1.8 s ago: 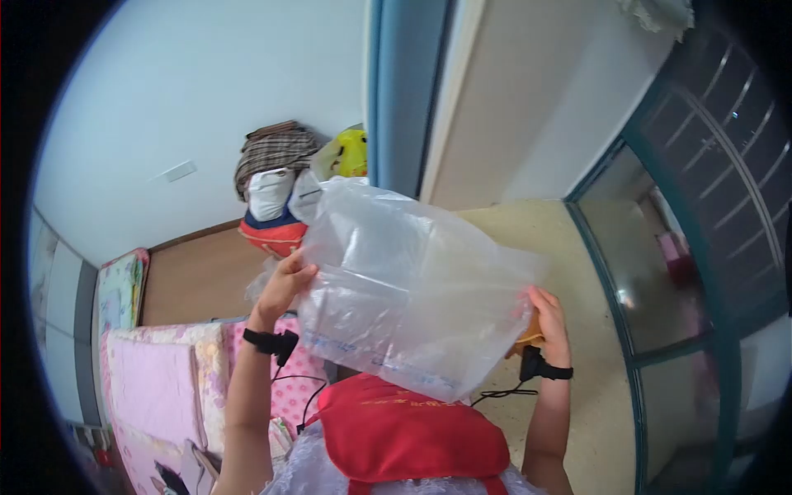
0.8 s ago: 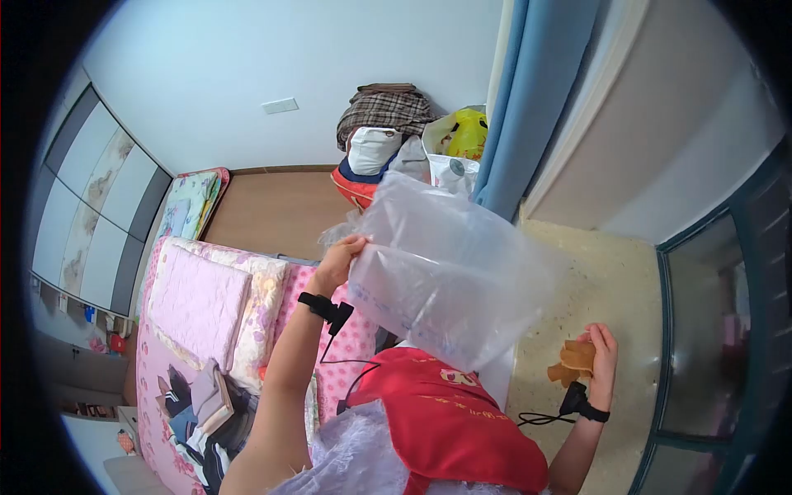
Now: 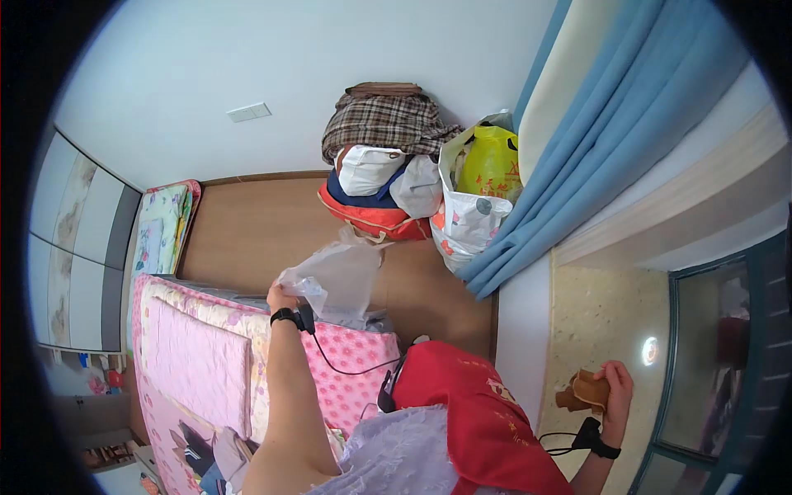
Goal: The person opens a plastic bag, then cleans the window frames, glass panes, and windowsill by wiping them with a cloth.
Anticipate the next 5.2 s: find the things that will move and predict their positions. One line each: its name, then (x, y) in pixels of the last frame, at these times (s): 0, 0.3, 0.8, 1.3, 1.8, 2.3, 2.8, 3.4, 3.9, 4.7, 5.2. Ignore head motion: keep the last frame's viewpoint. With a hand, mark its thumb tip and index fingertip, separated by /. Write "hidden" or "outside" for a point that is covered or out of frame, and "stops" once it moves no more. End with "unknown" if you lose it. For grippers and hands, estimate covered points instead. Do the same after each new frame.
orange-brown cleaning cloth: (584, 392) (566, 375) (566, 373) (630, 408) (662, 422) (676, 401) (698, 408) (711, 442) (767, 319) (759, 271) (751, 382)
flat translucent plastic bag with blue print: (334, 280) (312, 259) (338, 246) hidden hidden hidden hidden hidden hidden hidden hidden
left hand: (287, 290)/(289, 283) (270, 262)/(271, 258) (408, 287)/(416, 286) (608, 402)/(632, 382) (677, 425)/(669, 427) (699, 401)/(696, 396) (712, 381)/(714, 377) (700, 360)/(699, 359) (607, 324)/(614, 308) stops
right hand: (611, 365)/(604, 368) (590, 347)/(583, 351) (587, 350)/(582, 353) (638, 412)/(646, 397) (649, 424)/(656, 413) (658, 409)/(668, 400) (699, 427)/(706, 416) (718, 449)/(723, 439) (753, 331)/(770, 318) (752, 286)/(758, 274) (739, 392)/(751, 385)

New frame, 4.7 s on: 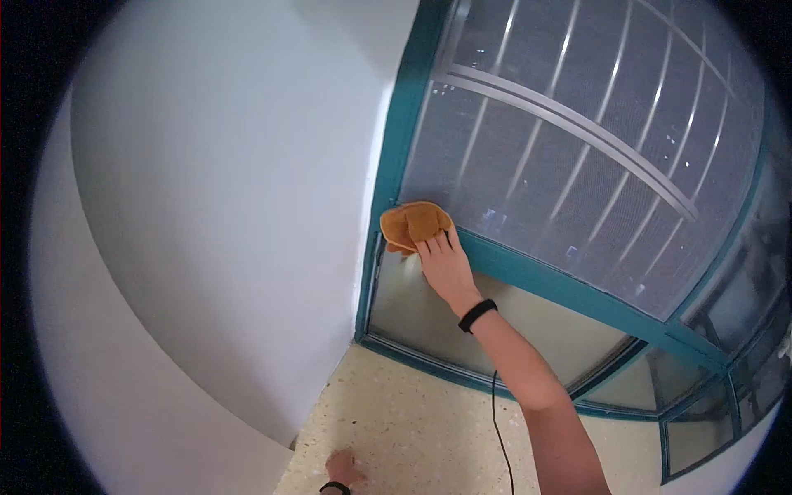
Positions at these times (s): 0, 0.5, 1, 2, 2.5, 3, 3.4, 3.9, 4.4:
orange-brown cleaning cloth: (415, 225) (577, 299) (670, 337) (636, 322) (613, 313) (533, 272) (450, 237) (379, 303) (382, 233)
right hand: (427, 255)/(418, 231) (576, 327)/(582, 303) (657, 352)/(670, 332) unknown

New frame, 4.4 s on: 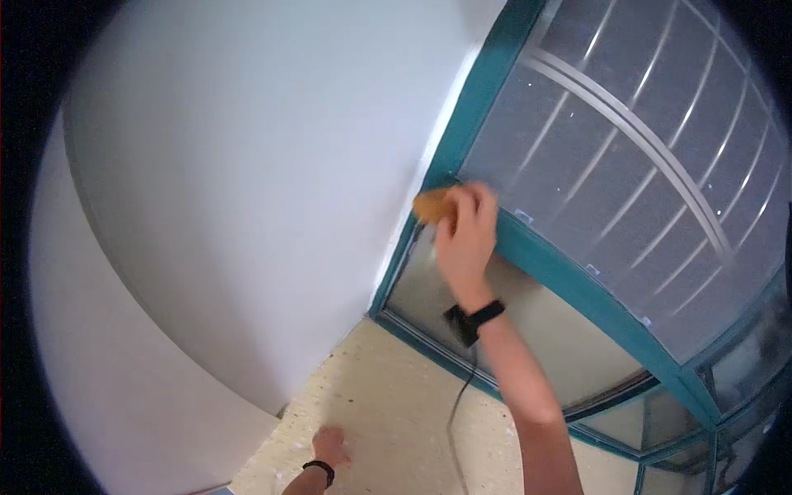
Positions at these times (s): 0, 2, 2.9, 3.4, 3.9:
orange-brown cleaning cloth: (437, 205) hidden hidden (607, 328) (451, 220)

